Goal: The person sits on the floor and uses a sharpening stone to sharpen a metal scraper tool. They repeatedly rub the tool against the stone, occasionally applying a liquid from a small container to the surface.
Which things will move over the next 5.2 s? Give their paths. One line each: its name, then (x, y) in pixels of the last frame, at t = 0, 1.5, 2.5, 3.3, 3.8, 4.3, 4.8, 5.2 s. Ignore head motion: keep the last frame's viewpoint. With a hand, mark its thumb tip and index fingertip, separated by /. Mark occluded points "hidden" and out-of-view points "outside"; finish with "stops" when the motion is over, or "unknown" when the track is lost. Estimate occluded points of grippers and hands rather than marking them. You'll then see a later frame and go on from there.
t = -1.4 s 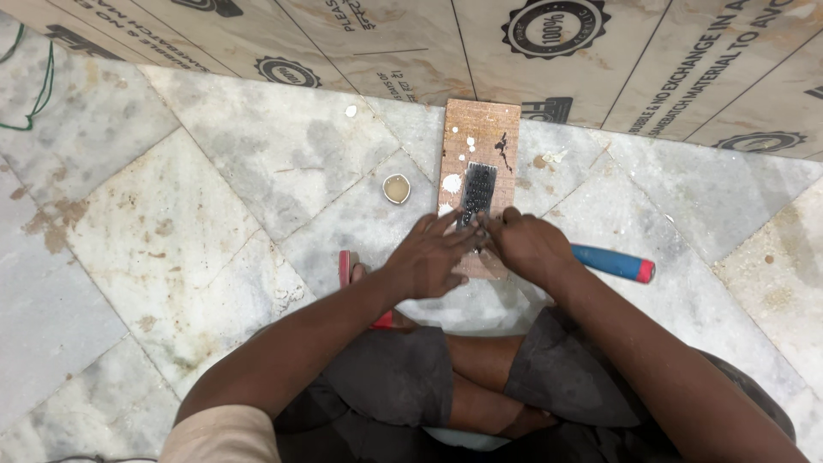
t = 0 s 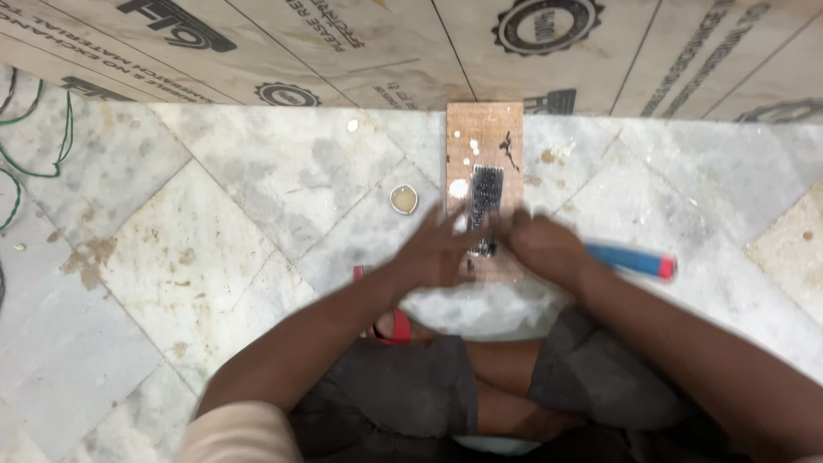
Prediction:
metal scraper with blue and red handle: (607, 257) (607, 225) (612, 218) (614, 199) (606, 219) (605, 248) (603, 265) (601, 231)
left hand: (476, 284)/(486, 229) (475, 259)/(487, 198) (482, 258)/(495, 191) (480, 250)/(491, 189) (483, 251)/(492, 193) (480, 278)/(488, 217) (478, 303)/(486, 228) (478, 278)/(485, 208)
right hand: (495, 229)/(512, 225) (513, 213)/(507, 193) (507, 195)/(510, 183) (506, 196)/(514, 187) (510, 202)/(509, 186) (503, 229)/(500, 218) (504, 243)/(494, 220) (502, 217)/(499, 197)

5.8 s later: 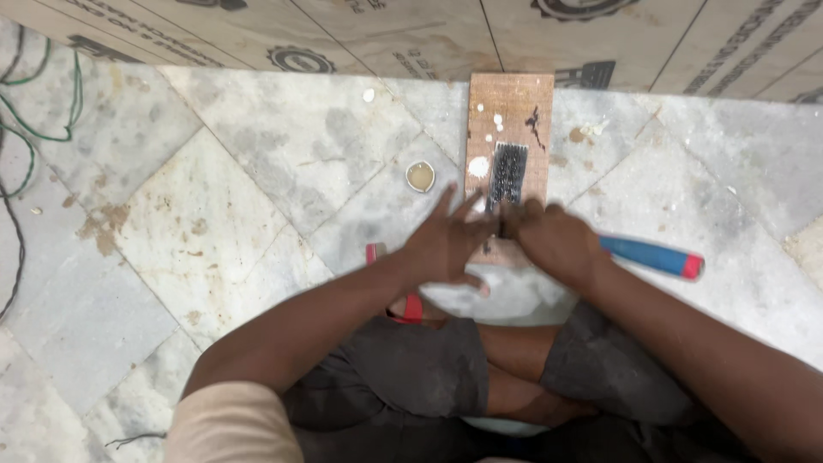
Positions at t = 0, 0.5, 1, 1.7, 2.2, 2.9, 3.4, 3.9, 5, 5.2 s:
metal scraper with blue and red handle: (629, 251) (624, 222) (634, 197) (637, 265) (640, 250) (633, 235) (621, 259) (624, 259) (628, 208) (635, 258)
left hand: (478, 283)/(496, 210) (485, 264)/(497, 190) (496, 251)/(505, 175) (491, 304)/(506, 227) (494, 288)/(509, 215) (494, 258)/(510, 193) (476, 284)/(495, 212) (476, 295)/(497, 224) (489, 244)/(505, 172) (490, 295)/(513, 221)
right hand: (525, 232)/(511, 204) (525, 200)/(524, 176) (531, 185)/(524, 167) (529, 241)/(523, 210) (532, 224)/(529, 202) (527, 208)/(524, 180) (517, 234)/(511, 213) (521, 233)/(514, 211) (534, 203)/(523, 157) (533, 236)/(515, 199)

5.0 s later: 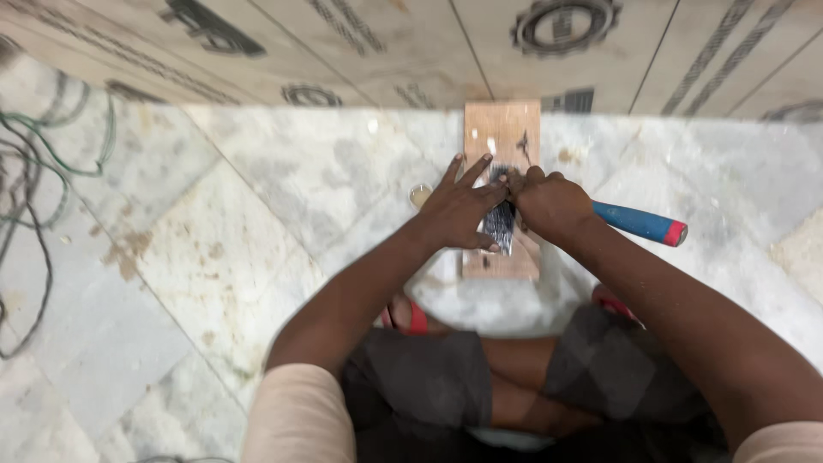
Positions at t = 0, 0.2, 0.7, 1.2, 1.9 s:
metal scraper with blue and red handle: (619, 217) (627, 263) (631, 270) (631, 269) (631, 232)
left hand: (491, 254)/(503, 187) (493, 301)/(512, 231) (492, 310)/(506, 237) (495, 301)/(508, 234) (504, 256)/(515, 188)
right hand: (531, 215)/(519, 174) (532, 246)/(514, 212) (535, 251)/(519, 219) (534, 247)/(521, 216) (535, 210)/(533, 188)

